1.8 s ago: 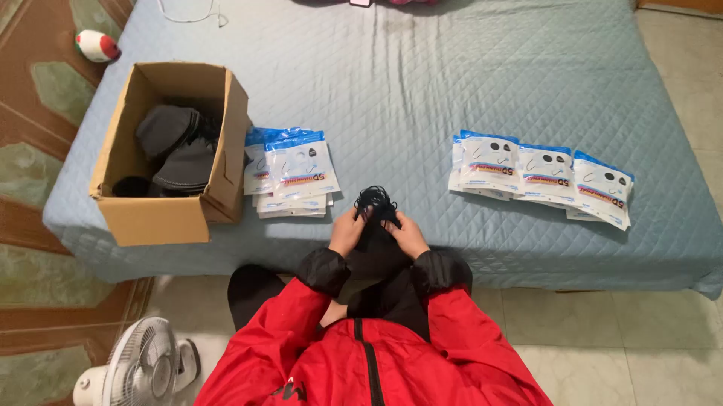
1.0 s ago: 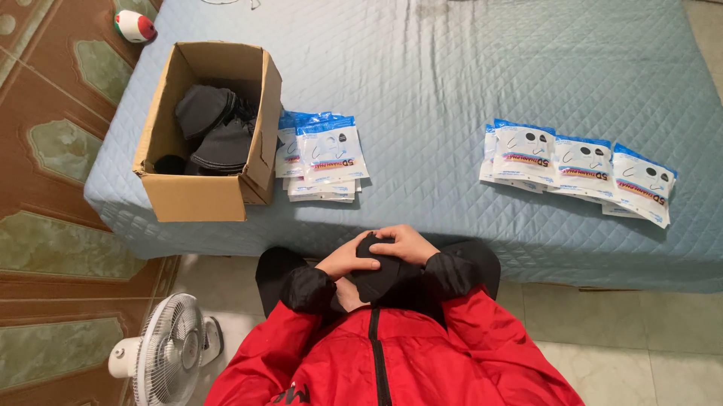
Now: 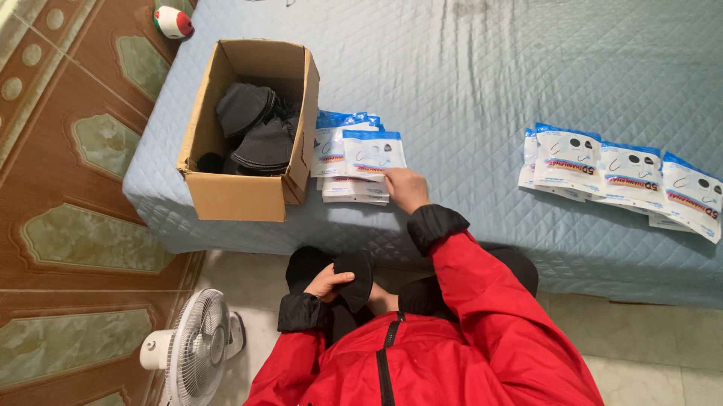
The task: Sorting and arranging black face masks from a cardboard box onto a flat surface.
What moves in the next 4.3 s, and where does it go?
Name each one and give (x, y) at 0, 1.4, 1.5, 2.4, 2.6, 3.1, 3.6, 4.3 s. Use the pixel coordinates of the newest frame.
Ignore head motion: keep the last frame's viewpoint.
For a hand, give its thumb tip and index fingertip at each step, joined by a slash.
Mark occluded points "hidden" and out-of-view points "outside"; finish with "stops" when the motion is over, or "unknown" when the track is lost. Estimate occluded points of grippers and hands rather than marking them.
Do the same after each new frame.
stack of black face masks: (354, 280) (400, 278) (400, 278) (406, 278) (406, 277) (405, 274) (408, 256) (433, 248)
white and blue mask pouch: (374, 155) (444, 231) (443, 231) (445, 234) (444, 233) (443, 231) (444, 234) (452, 227)
left hand: (356, 274)/(355, 262) (404, 272)/(401, 247) (403, 271)/(403, 250) (410, 254)/(410, 259) (407, 253)/(407, 260) (403, 245)/(411, 244) (423, 262)/(419, 243) (410, 267)/(418, 244)
right hand: (384, 177)/(382, 175) (418, 255)/(421, 262) (419, 254)/(422, 262) (417, 259)/(421, 267) (415, 261)/(420, 268) (417, 260)/(420, 268) (419, 258)/(422, 265) (444, 239)/(446, 244)

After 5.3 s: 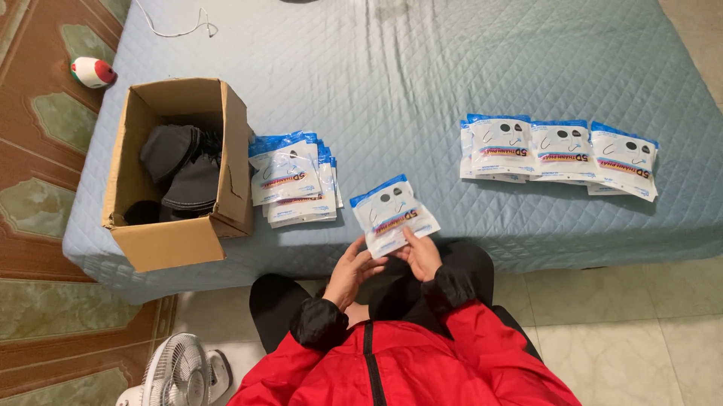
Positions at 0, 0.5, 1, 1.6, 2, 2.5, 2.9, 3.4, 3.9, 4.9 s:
white and blue mask pouch: (393, 215) (447, 139) (447, 152) stops
bundle of black face masks: (169, 150) (169, 150) (169, 150) (169, 150) (169, 150) (160, 154) (167, 155) (199, 153) (373, 229) (431, 223)
left hand: (370, 253)/(365, 236) (346, 258)/(349, 246) (302, 245)/(307, 228) (172, 193)/(159, 183) (174, 174)/(150, 169) (204, 146)/(163, 126) (161, 136)/(153, 140) (185, 163)/(172, 130) (368, 242)/(363, 214) (427, 246)/(431, 235)
right hand: (402, 224)/(399, 228) (454, 152)/(458, 156) (434, 186)/(434, 180) (377, 215)/(383, 195) (378, 216)/(384, 197) (377, 217)/(384, 196) (378, 219)/(384, 198) (379, 220)/(385, 198) (387, 262)/(376, 277) (455, 210)/(425, 220)

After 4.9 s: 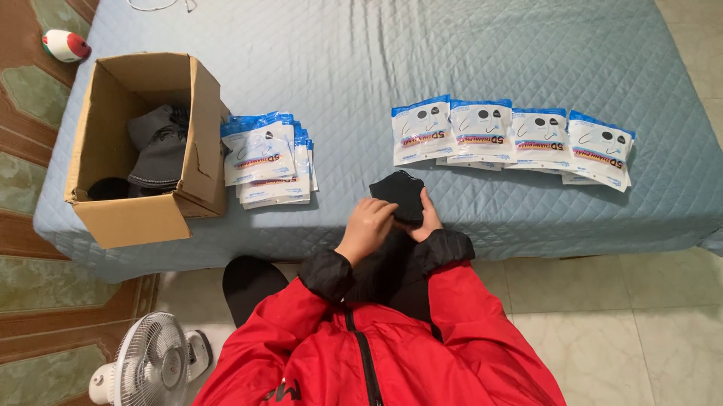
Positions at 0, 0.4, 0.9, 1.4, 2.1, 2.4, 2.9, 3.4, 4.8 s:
left hand: (392, 216)/(396, 205) (378, 204)/(366, 188) (376, 211)/(366, 198) (368, 203)/(368, 198) (366, 201)/(363, 192) (372, 206)/(364, 195) (368, 203)/(367, 195) (331, 181)/(331, 175) (365, 201)/(363, 199)
right hand: (423, 183)/(395, 194) (415, 187)/(394, 194) (409, 190)/(391, 197) (406, 193)/(393, 196) (405, 193)/(400, 193) (403, 193)/(399, 194) (401, 196)/(400, 195) (418, 190)/(418, 189) (399, 197)/(400, 200)

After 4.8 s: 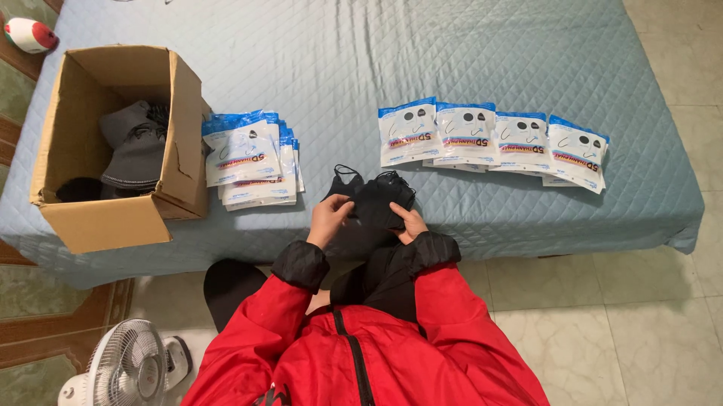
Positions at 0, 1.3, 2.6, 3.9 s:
bundle of black face masks: (385, 201) (399, 194) (390, 201) (390, 203)
left hand: (352, 204)/(350, 201) (326, 199)/(325, 191) (326, 202)/(325, 193) (331, 285)/(312, 287)
right hand: (386, 200)/(388, 203) (405, 194)/(400, 197) (393, 198)/(388, 202) (400, 203)/(399, 204)

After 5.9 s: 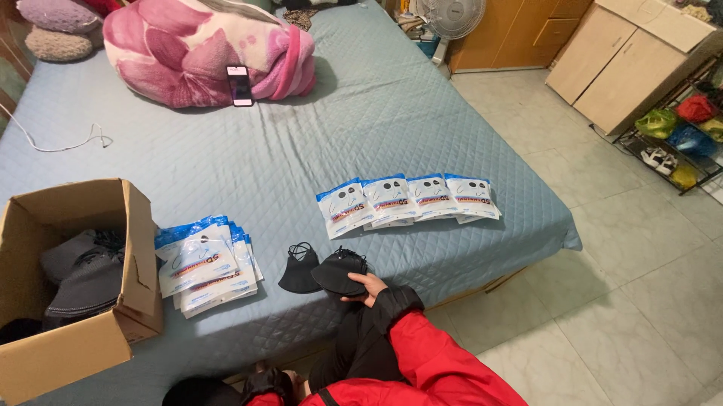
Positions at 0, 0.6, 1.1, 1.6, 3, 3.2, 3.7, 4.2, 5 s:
bundle of black face masks: (340, 274) (342, 280) (340, 290) (338, 293) (348, 284) (347, 285) (343, 290) (344, 290) (354, 282)
left hand: outside (308, 320)/(308, 326) (317, 294)/(305, 285) (311, 295)/(311, 291) (288, 298)/(283, 287) (286, 297)/(281, 286) (325, 294)/(317, 282) (324, 293)/(321, 291) (285, 298)/(282, 289)
right hand: (344, 273)/(346, 274) (348, 281)/(345, 279) (342, 293)/(340, 290) (344, 285)/(337, 288) (362, 270)/(349, 280) (359, 271)/(347, 280) (353, 277)/(340, 287) (352, 277)/(340, 285) (363, 271)/(354, 278)

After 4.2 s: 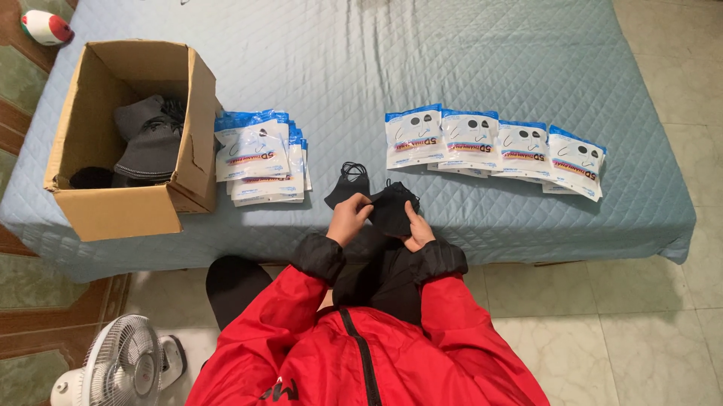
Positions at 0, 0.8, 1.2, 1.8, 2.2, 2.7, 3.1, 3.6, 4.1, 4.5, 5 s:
bundle of black face masks: (393, 210) (404, 205) (403, 204) (397, 206) (394, 206) (391, 206) (390, 208) (389, 209) (388, 209) (404, 202) (405, 200)
black face mask: hidden hidden hidden hidden hidden hidden hidden hidden hidden (370, 197) (355, 197)
left hand: (372, 206)/(369, 204) (333, 199)/(333, 190) (334, 200)/(334, 191) (335, 201)/(332, 193) (335, 201)/(333, 194) (342, 201)/(345, 192) (367, 208)/(363, 192) (372, 214)/(361, 204) (360, 212)/(359, 201) (348, 193)/(351, 187) (332, 199)/(334, 194)
right hand: (404, 200)/(390, 204) (417, 197)/(405, 201) (415, 197)/(404, 202) (414, 198)/(400, 202) (410, 200)/(395, 204) (406, 200)/(392, 206) (403, 202)/(390, 208) (401, 202)/(389, 210) (401, 204)/(392, 205) (405, 203)/(399, 201) (415, 199)/(413, 202)

